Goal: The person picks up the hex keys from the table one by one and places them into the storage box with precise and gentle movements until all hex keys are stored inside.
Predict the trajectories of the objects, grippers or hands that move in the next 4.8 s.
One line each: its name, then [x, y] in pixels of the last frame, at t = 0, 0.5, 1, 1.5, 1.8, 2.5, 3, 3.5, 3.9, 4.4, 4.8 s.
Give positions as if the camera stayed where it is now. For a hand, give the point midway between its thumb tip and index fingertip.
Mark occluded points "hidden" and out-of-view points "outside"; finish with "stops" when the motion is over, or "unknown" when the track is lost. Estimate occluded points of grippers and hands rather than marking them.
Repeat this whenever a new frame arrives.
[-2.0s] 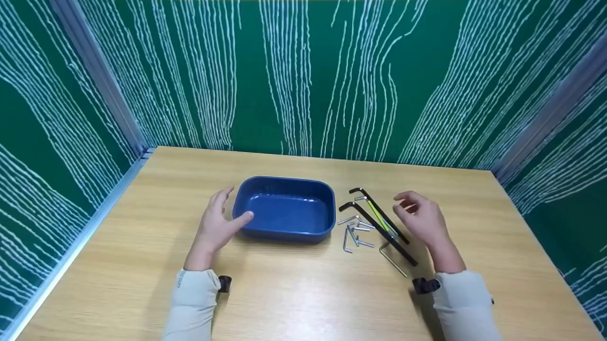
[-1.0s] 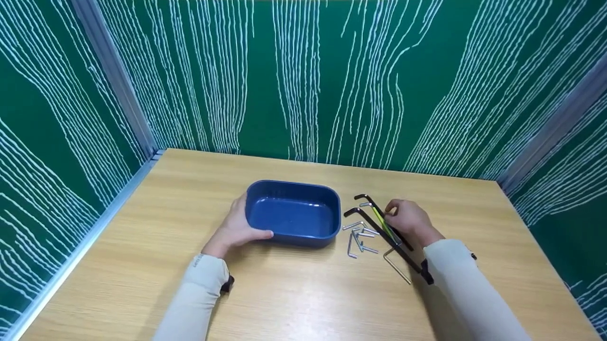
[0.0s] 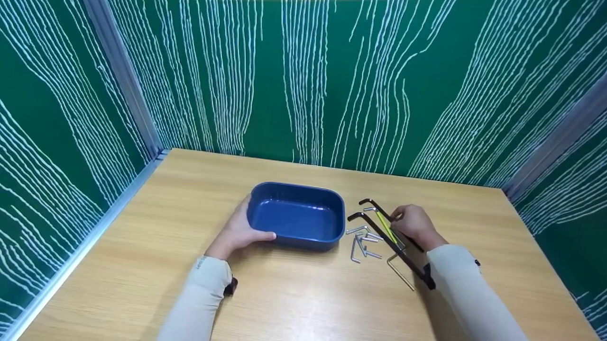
long black hex key: [394, 223] [392, 220] [392, 207] [383, 198] [376, 192] [334, 186] [308, 190] [294, 203] [292, 210] [288, 219] [289, 224]
right hand: [403, 220] [403, 217] [405, 207] [395, 198] [388, 192] [348, 186] [322, 191] [310, 203] [306, 211] [304, 218] [303, 220]

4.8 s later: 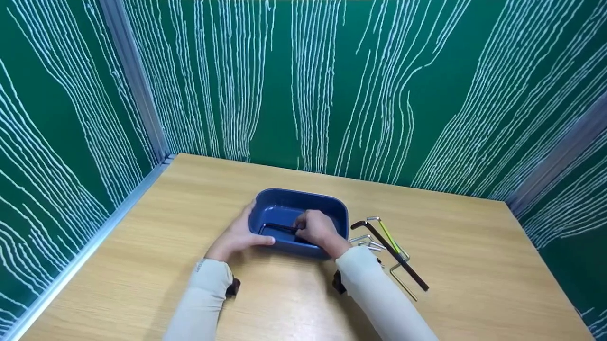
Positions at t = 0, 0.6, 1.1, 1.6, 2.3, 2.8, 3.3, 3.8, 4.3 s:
right hand: [307, 227] [307, 229] [303, 224] [302, 219] [316, 204] [336, 192] [358, 196] [378, 208] [391, 221]

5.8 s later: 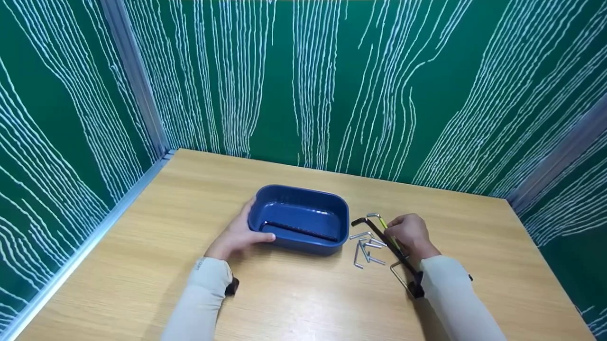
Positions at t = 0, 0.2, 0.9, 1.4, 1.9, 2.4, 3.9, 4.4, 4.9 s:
yellow-green hex key: [388, 230] [389, 228] [385, 211] [376, 205] [359, 201] [339, 202] [307, 217] [309, 219] [309, 222]
right hand: [399, 228] [400, 227] [395, 208] [387, 203] [370, 199] [351, 200] [319, 214] [320, 215] [321, 218]

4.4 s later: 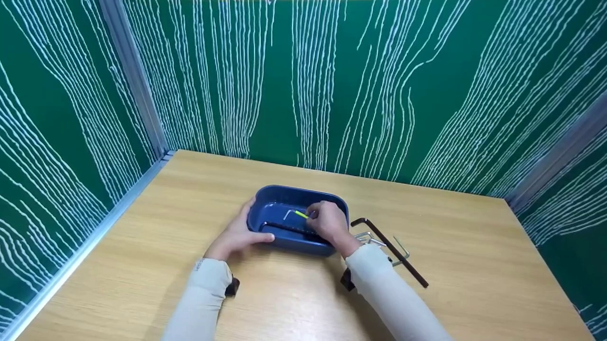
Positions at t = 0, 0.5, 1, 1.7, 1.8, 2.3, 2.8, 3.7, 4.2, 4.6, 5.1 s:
right hand: [320, 216] [321, 219] [322, 221] [321, 221] [319, 218] [316, 207] [314, 203] [351, 189] [374, 192] [399, 202] [409, 222]

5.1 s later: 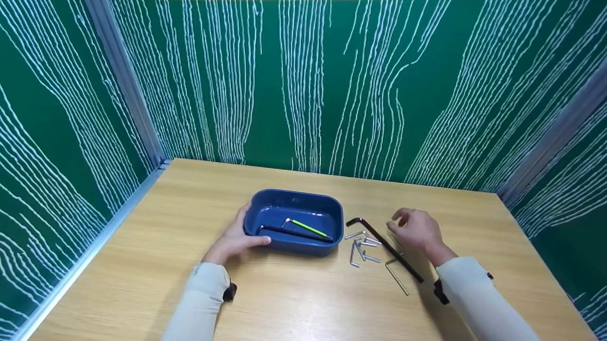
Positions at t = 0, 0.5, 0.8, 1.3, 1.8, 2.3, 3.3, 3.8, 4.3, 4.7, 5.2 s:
small silver hex key: [398, 245] [398, 245] [396, 244] [394, 244] [394, 239] [396, 232] [384, 210] [370, 204] [348, 200] [335, 202] [323, 209]
right hand: [402, 220] [405, 236] [407, 243] [408, 244] [407, 242] [409, 232] [398, 213] [383, 206] [362, 200] [349, 203] [339, 210]

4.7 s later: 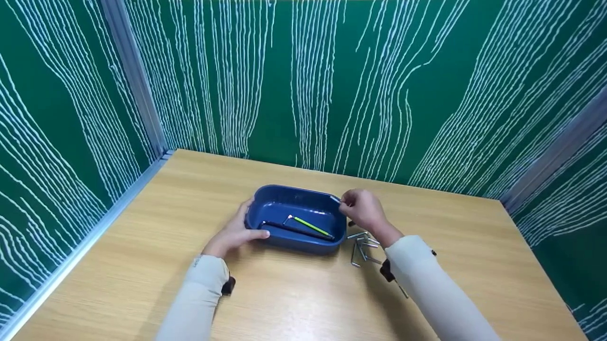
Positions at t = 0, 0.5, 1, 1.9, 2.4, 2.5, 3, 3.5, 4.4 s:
small silver hex key: [340, 201] [327, 208] [320, 212] [314, 223] [315, 227] stops
right hand: [353, 203] [342, 209] [334, 213] [329, 222] stops

